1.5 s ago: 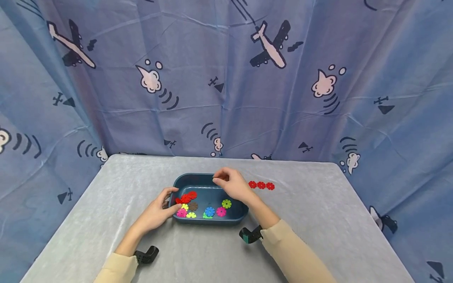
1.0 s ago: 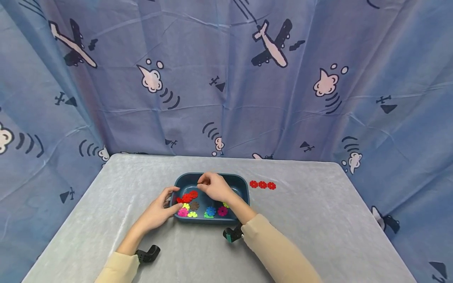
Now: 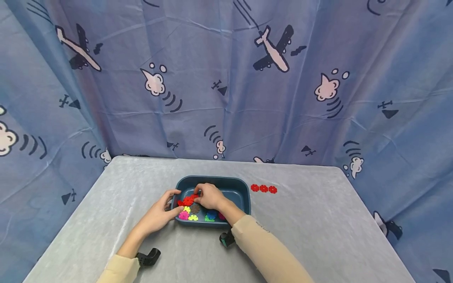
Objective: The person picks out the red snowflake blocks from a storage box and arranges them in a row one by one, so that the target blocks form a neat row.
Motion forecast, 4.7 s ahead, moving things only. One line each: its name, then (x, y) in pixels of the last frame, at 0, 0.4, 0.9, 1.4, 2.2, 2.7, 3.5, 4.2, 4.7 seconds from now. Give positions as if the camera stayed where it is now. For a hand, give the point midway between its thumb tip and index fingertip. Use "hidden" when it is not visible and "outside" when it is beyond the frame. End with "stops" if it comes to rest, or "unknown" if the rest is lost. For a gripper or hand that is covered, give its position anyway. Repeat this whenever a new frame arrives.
red snowflake block: (194, 197) (195, 199) (196, 198) (197, 197) (219, 191) (252, 189) (280, 185) (282, 191) (281, 190)
right hand: (202, 197) (203, 199) (205, 197) (207, 194) (229, 188) (262, 187) (289, 183) stops

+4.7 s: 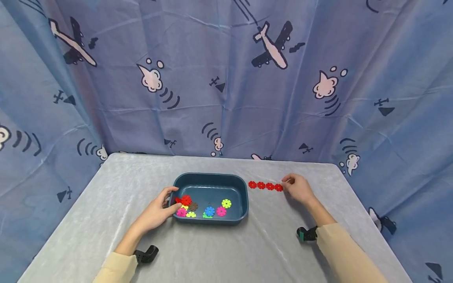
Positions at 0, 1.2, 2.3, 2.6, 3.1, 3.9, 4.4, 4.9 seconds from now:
right hand: (289, 182) (238, 176) (199, 189) (196, 192) (195, 197) (195, 200) (197, 197) (197, 195)

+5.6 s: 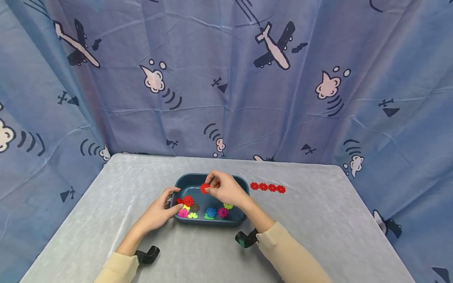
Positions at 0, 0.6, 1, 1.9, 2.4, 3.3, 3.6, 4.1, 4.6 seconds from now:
red snowflake block: (205, 189) (232, 186) (253, 183) (289, 186) (290, 190) hidden hidden (290, 190) (290, 190)
right hand: (214, 187) (241, 185) (262, 182) (297, 185) (298, 188) (280, 176) (263, 177) (235, 177) (207, 184)

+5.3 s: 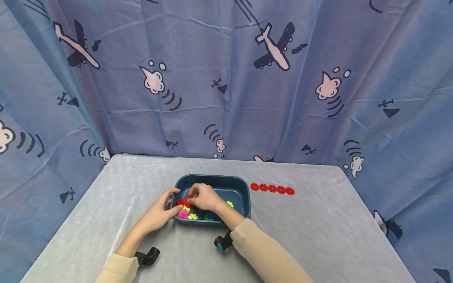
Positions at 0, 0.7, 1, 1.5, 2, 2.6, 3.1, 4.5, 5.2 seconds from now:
red snowflake block: (187, 202) (187, 202) (187, 202) (188, 202) (194, 199) (211, 195) (236, 189) (299, 190) (299, 192)
right hand: (196, 198) (197, 203) (197, 203) (198, 201) (201, 199) (218, 194) (244, 189) (307, 188) (309, 189)

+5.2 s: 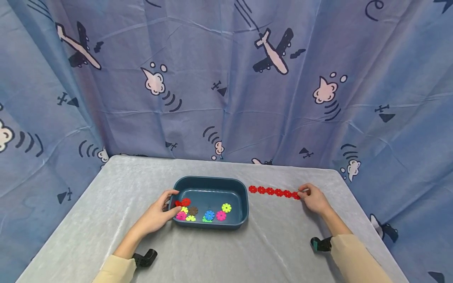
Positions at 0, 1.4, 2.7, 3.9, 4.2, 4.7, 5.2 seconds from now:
red snowflake block: (185, 203) (185, 203) (185, 203) (186, 201) (187, 200) (190, 196) (204, 193)
right hand: (306, 192) (245, 179) (196, 192) (194, 201) (195, 197) (198, 193) (212, 191)

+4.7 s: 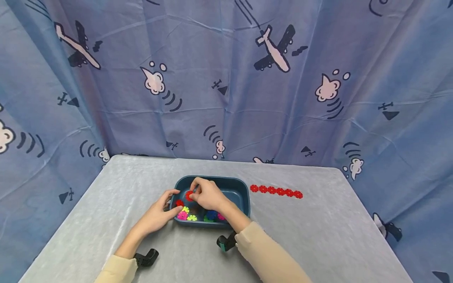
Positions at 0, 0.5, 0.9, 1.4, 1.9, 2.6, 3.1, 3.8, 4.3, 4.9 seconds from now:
red snowflake block: (190, 196) (205, 193) (225, 189) (254, 187) (281, 186) (306, 190) (307, 196) stops
right hand: (199, 193) (213, 191) (233, 188) (264, 185) (290, 185) (315, 188) (317, 193) (311, 188) (287, 180) (253, 177)

